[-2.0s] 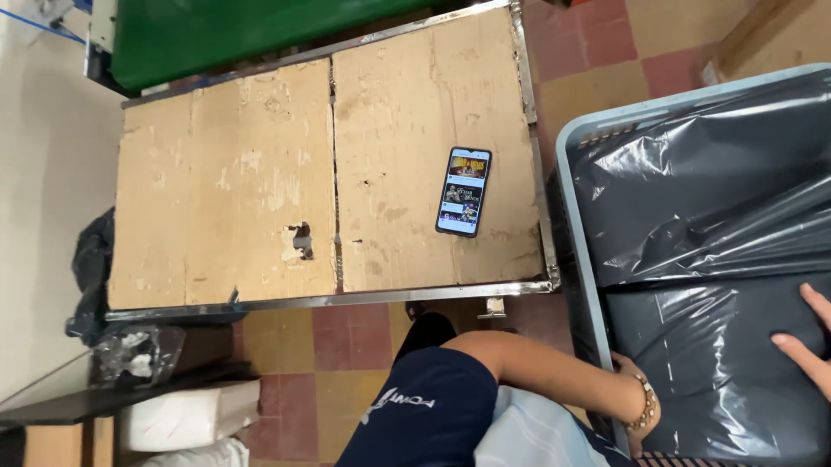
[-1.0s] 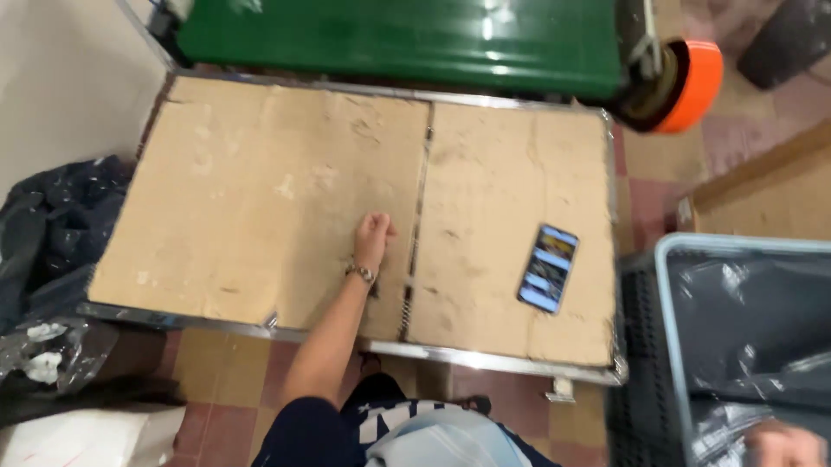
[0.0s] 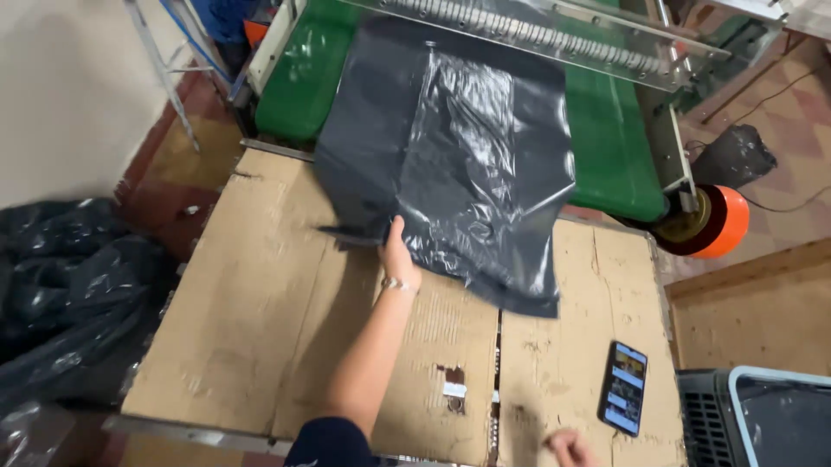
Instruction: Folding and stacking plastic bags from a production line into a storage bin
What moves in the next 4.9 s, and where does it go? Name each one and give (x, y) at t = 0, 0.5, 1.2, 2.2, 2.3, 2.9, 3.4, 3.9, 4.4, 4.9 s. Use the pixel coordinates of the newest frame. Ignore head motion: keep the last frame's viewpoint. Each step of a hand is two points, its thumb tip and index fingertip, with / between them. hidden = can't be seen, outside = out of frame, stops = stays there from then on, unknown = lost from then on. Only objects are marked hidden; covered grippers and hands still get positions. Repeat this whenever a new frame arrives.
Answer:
dark gray plastic bag: (448, 162) (396, 338) (435, 268) (429, 258) (432, 257) (430, 289) (441, 288) (436, 282) stops
left hand: (400, 216)/(401, 219) outside (356, 188)/(329, 149) (241, 351)/(235, 359) (235, 349)/(236, 355) (224, 399)/(211, 405) (348, 394)/(353, 348) (353, 290)/(351, 257) (387, 261)/(388, 231) (376, 201)/(378, 204)
right hand: (561, 426)/(556, 435) (550, 400)/(583, 370) (573, 321)/(579, 319) (563, 390)/(575, 404) (563, 390)/(572, 404) (564, 445)/(574, 441) (435, 425)/(448, 386) (449, 331)/(471, 302) (471, 235)/(491, 216) (543, 203)/(554, 200)

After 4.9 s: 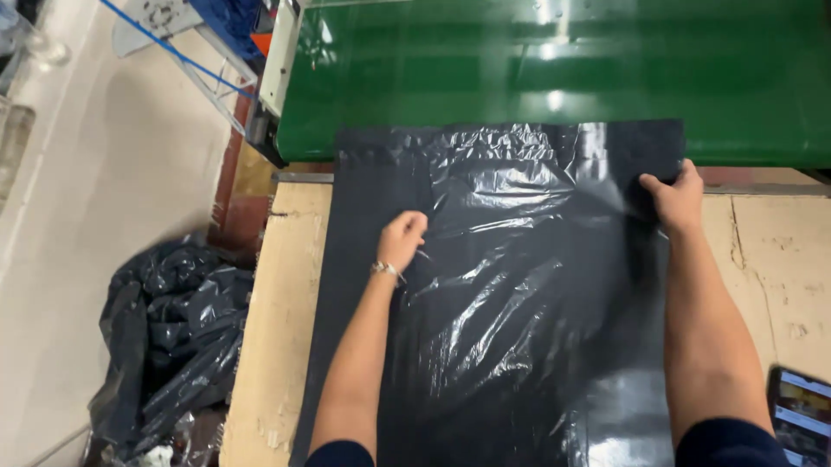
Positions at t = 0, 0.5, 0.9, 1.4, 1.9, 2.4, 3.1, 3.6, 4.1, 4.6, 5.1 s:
dark gray plastic bag: (500, 311) (504, 357) (499, 355) (502, 360) (458, 412) (473, 404) (479, 399) (490, 397) (495, 388) (501, 394) (521, 443)
left hand: (421, 220)/(425, 221) (304, 220)/(337, 218) (381, 233)/(365, 213) (362, 240)/(359, 227) (282, 325)/(290, 332) (307, 458)/(317, 466) (479, 453)/(473, 410) (363, 404)/(323, 381) (441, 368)/(420, 319) (392, 464)/(393, 425) (482, 423)/(477, 416)
right hand: (643, 177)/(660, 169) (674, 294)/(666, 288) (667, 281)/(646, 253) (629, 255)/(624, 234) (744, 363)/(734, 363) outside outside/(459, 414) (569, 451)/(621, 415) (533, 371)/(569, 332) (462, 455)/(478, 402) outside

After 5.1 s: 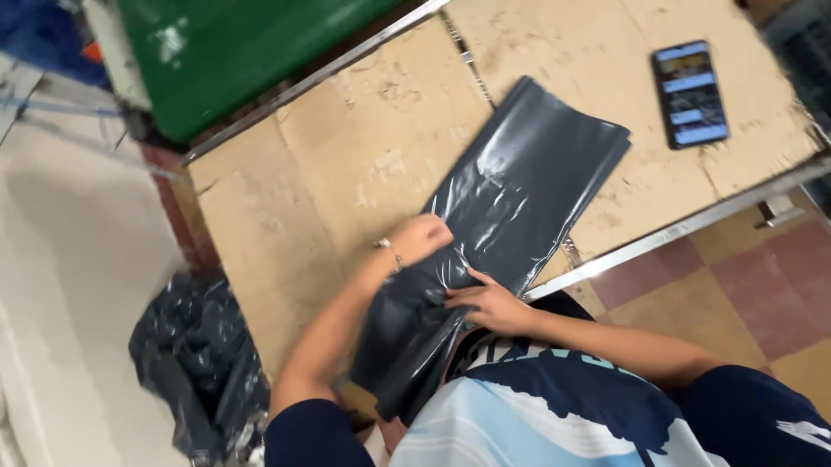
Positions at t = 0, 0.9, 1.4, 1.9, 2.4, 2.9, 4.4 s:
dark gray plastic bag: (487, 233) (535, 181) (633, 181) outside outside outside hidden
left hand: (450, 238)/(447, 238) (460, 177)/(441, 181) (622, 167)/(613, 159) outside outside outside (465, 270)/(451, 253)
right hand: (463, 312)/(447, 301) (553, 248)/(542, 249) (668, 213)/(655, 196) outside outside outside (497, 201)/(492, 166)

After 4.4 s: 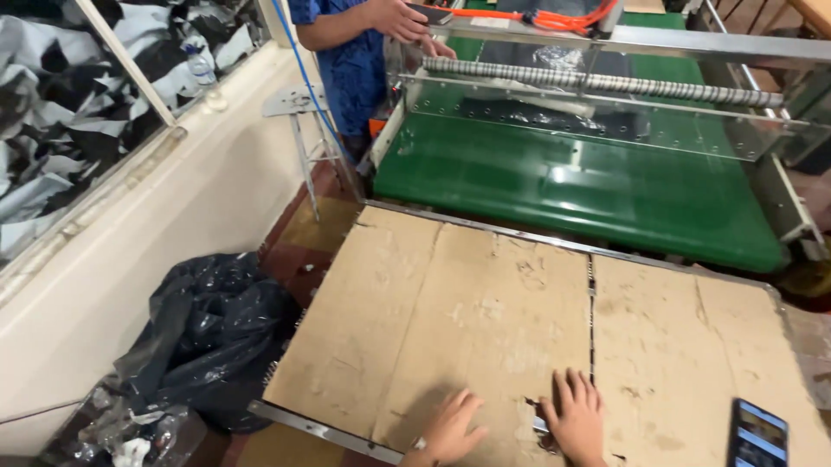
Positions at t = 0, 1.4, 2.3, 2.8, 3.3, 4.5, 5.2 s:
dark gray plastic bag: (556, 93) (556, 93) (556, 93) (556, 93) (556, 93) (499, 315) (522, 271)
left hand: (485, 425)/(483, 403) (471, 361)/(463, 366) (470, 361)/(461, 368) (471, 361)/(463, 368) (502, 277)/(498, 279) (337, 388)/(333, 373) (398, 289)/(381, 289)
right hand: (542, 398)/(556, 370) (541, 373)/(560, 375) (543, 375)/(563, 373) (543, 378)/(564, 376) (545, 379)/(562, 377) (679, 425)/(681, 411) (659, 372)/(678, 376)

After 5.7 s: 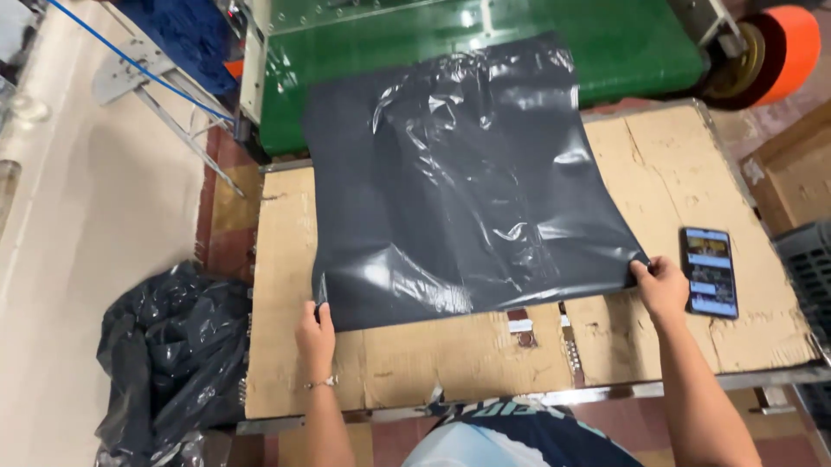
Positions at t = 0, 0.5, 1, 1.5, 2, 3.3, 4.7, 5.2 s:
dark gray plastic bag: (457, 192) (462, 229) (471, 229) (462, 219) (462, 221) (472, 258) (474, 258) (475, 272)
left hand: (325, 307)/(322, 315) (326, 362)/(322, 370) (416, 326)/(386, 297) (445, 216)/(436, 190) (445, 171)/(442, 166) (376, 197)/(361, 184) (312, 204)/(306, 200) (312, 228)/(309, 222)
right hand: (636, 264)/(644, 274) (654, 327)/(663, 332) (532, 307)/(547, 272) (470, 220)/(474, 192) (557, 117)/(586, 106) (566, 171)/(557, 155) (602, 143)/(604, 143) (604, 174)/(612, 172)

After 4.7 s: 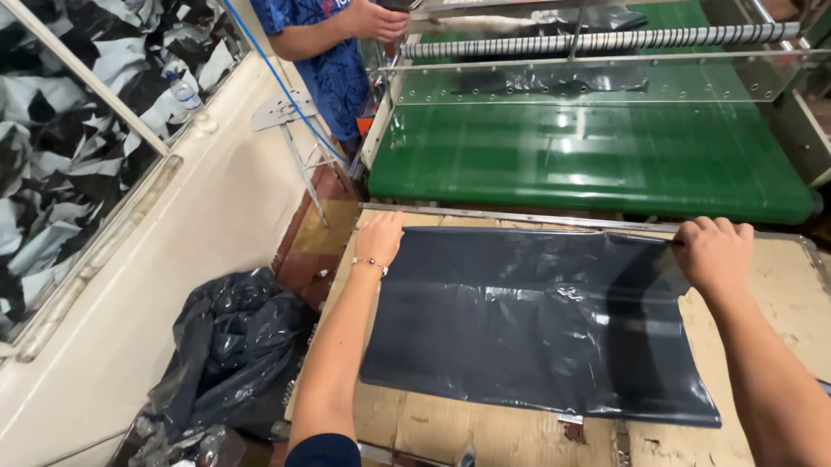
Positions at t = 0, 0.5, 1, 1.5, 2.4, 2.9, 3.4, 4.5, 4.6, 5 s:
dark gray plastic bag: (532, 318) (530, 331) (523, 340) (523, 344) (535, 343) (536, 344) (532, 346) (601, 361) stops
left hand: (400, 232)/(397, 227) (395, 251)/(394, 245) (378, 351)/(380, 347) (378, 368)/(385, 382) (443, 379)/(423, 345) (523, 342)/(520, 308) (442, 326)/(414, 289) (505, 330)/(499, 340) (509, 342)/(506, 340) (518, 333)/(508, 337)
right hand: (683, 239)/(685, 240) (681, 269)/(689, 269) (677, 384)/(678, 378) (667, 404)/(663, 405) (568, 388)/(598, 350) (508, 324)/(528, 294) (608, 329)/(640, 305) (619, 418)/(580, 410) (607, 428)/(580, 421) (598, 441)/(590, 454)

